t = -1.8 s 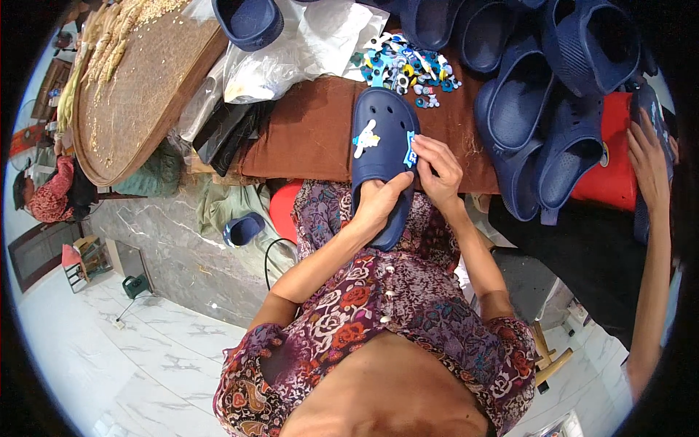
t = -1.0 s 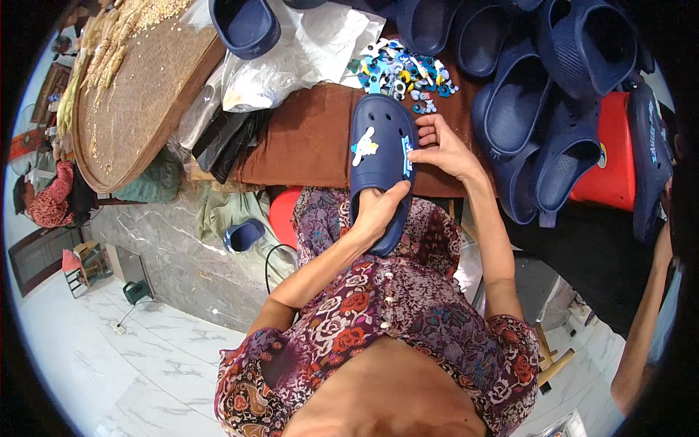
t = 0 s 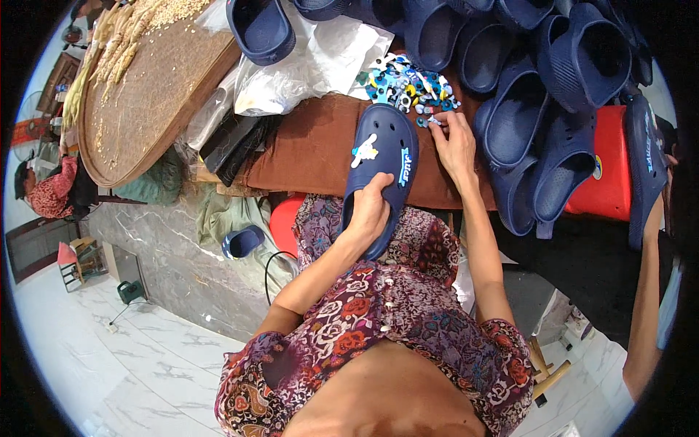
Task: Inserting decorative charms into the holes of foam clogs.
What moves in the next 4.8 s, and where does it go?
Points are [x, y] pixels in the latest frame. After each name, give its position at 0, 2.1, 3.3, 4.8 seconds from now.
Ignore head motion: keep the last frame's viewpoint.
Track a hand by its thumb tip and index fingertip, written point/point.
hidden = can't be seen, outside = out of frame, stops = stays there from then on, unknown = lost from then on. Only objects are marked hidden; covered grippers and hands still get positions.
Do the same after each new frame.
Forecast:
navy foam clog: [380, 175] [379, 174] outside outside
small gray-blue charm: [434, 121] [391, 128] hidden hidden
left hand: [389, 173]/[388, 164] [401, 203]/[387, 188] outside [439, 35]/[453, 22]
right hand: [431, 124]/[439, 119] [421, 139]/[423, 127] [441, 159]/[437, 153] [439, 156]/[434, 151]

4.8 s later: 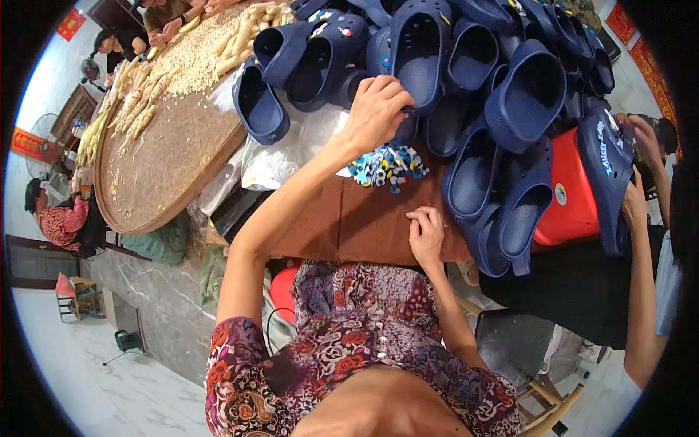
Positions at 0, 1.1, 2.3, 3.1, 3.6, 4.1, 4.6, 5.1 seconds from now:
navy foam clog with yellow tag: [418, 51] [363, 241] [358, 240] [358, 252] [357, 252] [355, 248] [357, 246] [358, 242]
white cartoon dog charm: hidden hidden [376, 193] [391, 215] [389, 216] [391, 217] [396, 218] [406, 223]
left hand: [402, 116]/[410, 103] [353, 318]/[368, 307] [372, 235]/[378, 229] [380, 258]/[381, 251] [378, 257]/[380, 252] [348, 239]/[359, 234] [346, 237]/[357, 230] [356, 238]/[367, 231]
right hand: [416, 220]/[412, 215] [414, 188]/[415, 179] [391, 199]/[386, 190] [394, 214]/[390, 197] [392, 215]/[390, 197] [396, 214]/[397, 201] [399, 172]/[401, 163] [399, 161]/[405, 157]

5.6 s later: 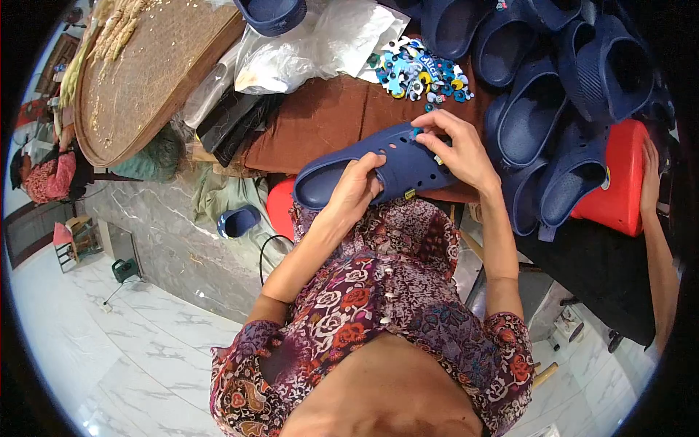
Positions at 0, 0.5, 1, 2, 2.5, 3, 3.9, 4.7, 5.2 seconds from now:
navy foam clog with yellow tag: [377, 165] [384, 165] [383, 164] [379, 168] [379, 169] [376, 169] [380, 165] [385, 135] outside
white cartoon dog charm: [439, 158] [445, 154] [447, 157] hidden hidden hidden hidden [429, 94] outside
small blue charm: [416, 133] [437, 97] hidden hidden hidden hidden hidden hidden hidden
blue Alice banner charm: [430, 69] [430, 69] [432, 69] [397, 146] [401, 143] [400, 144] [404, 137] [386, 101] outside
left hand: [382, 157]/[391, 151] [383, 160]/[395, 153] [384, 161]/[393, 153] [389, 146]/[396, 147] [390, 149]/[398, 147] [388, 146]/[397, 145] [394, 163]/[391, 169] [363, 133]/[375, 132] outside
right hand: [421, 139]/[420, 125] [438, 97]/[440, 90] [436, 72]/[440, 67] [410, 147]/[409, 139] [417, 147]/[418, 136] [422, 156]/[412, 139] [439, 148]/[423, 131] [464, 149]/[463, 135] [451, 153]/[450, 142]

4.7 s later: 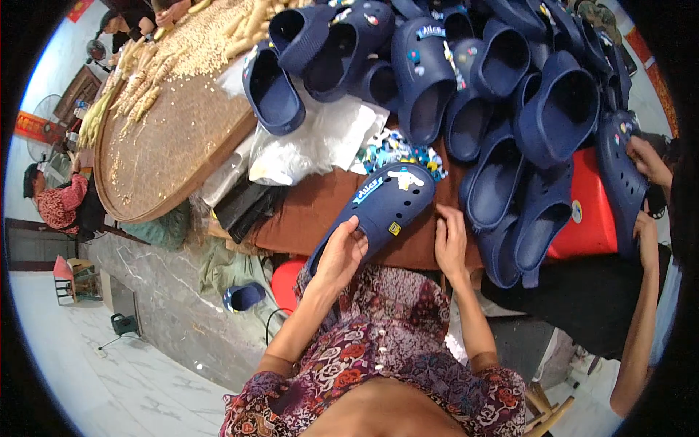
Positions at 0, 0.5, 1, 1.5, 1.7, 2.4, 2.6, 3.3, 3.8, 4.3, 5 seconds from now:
navy foam clog with yellow tag: [374, 216] [405, 87] [415, 21] [408, 24] [408, 24] [408, 24] [408, 24] [408, 24] [408, 24] [408, 24] hidden
navy foam clog: [558, 109] [558, 109] [558, 109] [558, 109] [557, 107] [408, 189] [367, 225] [355, 240] [357, 238] [367, 248] [370, 246]
white cartoon dog charm: [405, 178] [418, 20] hidden hidden hidden hidden hidden hidden hidden hidden hidden
blue Alice banner charm: [368, 190] [383, 37] outside outside outside outside outside hidden hidden hidden hidden
left hand: [354, 217]/[364, 215] [369, 56]/[376, 71] outside [530, 101]/[506, 92] [543, 119]/[515, 105] [338, 249]/[349, 217] [318, 288]/[319, 259] [336, 298]/[322, 276] [348, 288]/[344, 265] [361, 243]/[376, 240] [368, 251]/[378, 241]
right hand: [443, 220]/[441, 208] [433, 225]/[431, 216] [431, 227]/[430, 219] [430, 226]/[430, 218] [430, 226]/[429, 217] [433, 222]/[433, 215] [434, 223]/[433, 216] [415, 228]/[415, 217] [360, 264]/[364, 237] [382, 272]/[378, 250] [391, 179]/[400, 172]

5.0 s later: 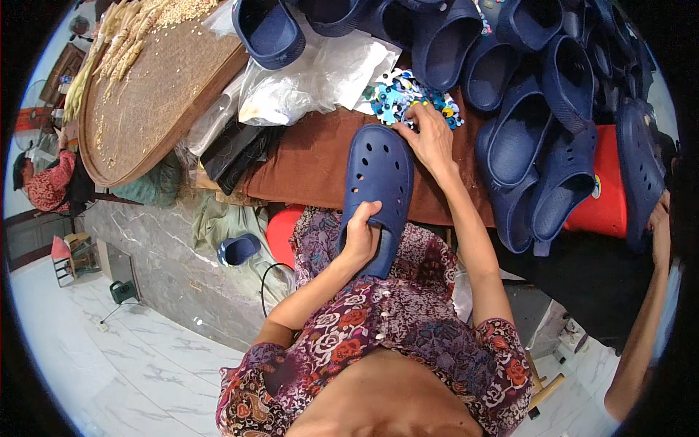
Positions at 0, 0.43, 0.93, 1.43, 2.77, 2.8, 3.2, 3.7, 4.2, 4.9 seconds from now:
blue Alice banner charm: hidden [436, 137] [401, 149] [387, 144] [394, 149] stops
right hand: [400, 124]/[411, 117] [431, 136]/[438, 135] [409, 160]/[408, 144] [399, 160]/[397, 141] [435, 108]/[452, 93] [434, 105]/[452, 90] [418, 115]/[433, 97] [390, 87]/[398, 69] [387, 93]/[401, 88] [424, 99]/[422, 90]

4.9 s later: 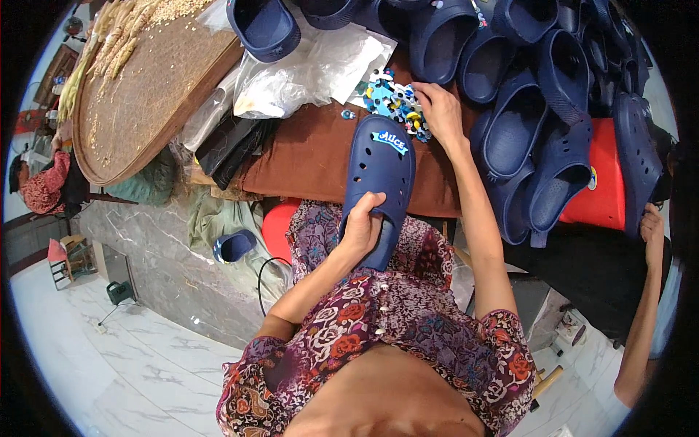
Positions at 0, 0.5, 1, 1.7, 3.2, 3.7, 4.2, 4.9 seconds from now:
white cartoon dog charm: hidden hidden [436, 116] [406, 180] [401, 193] [401, 193] [400, 198] [408, 206]
small teal charm: hidden hidden hidden hidden hidden [436, 124] [414, 145] [379, 164]
left hand: [379, 194]/[384, 181] [379, 193]/[386, 183] [374, 195]/[383, 180] [391, 205]/[387, 186] [369, 199]/[380, 184] [357, 187]/[374, 173] [363, 185]/[377, 171] [377, 192]/[385, 178]
right hand: [418, 91]/[416, 83] [428, 96]/[425, 91] [433, 119]/[435, 113] [413, 179]/[411, 168] [416, 186]/[412, 177] [433, 129]/[439, 117] [415, 153]/[420, 143] [393, 171]/[389, 162]

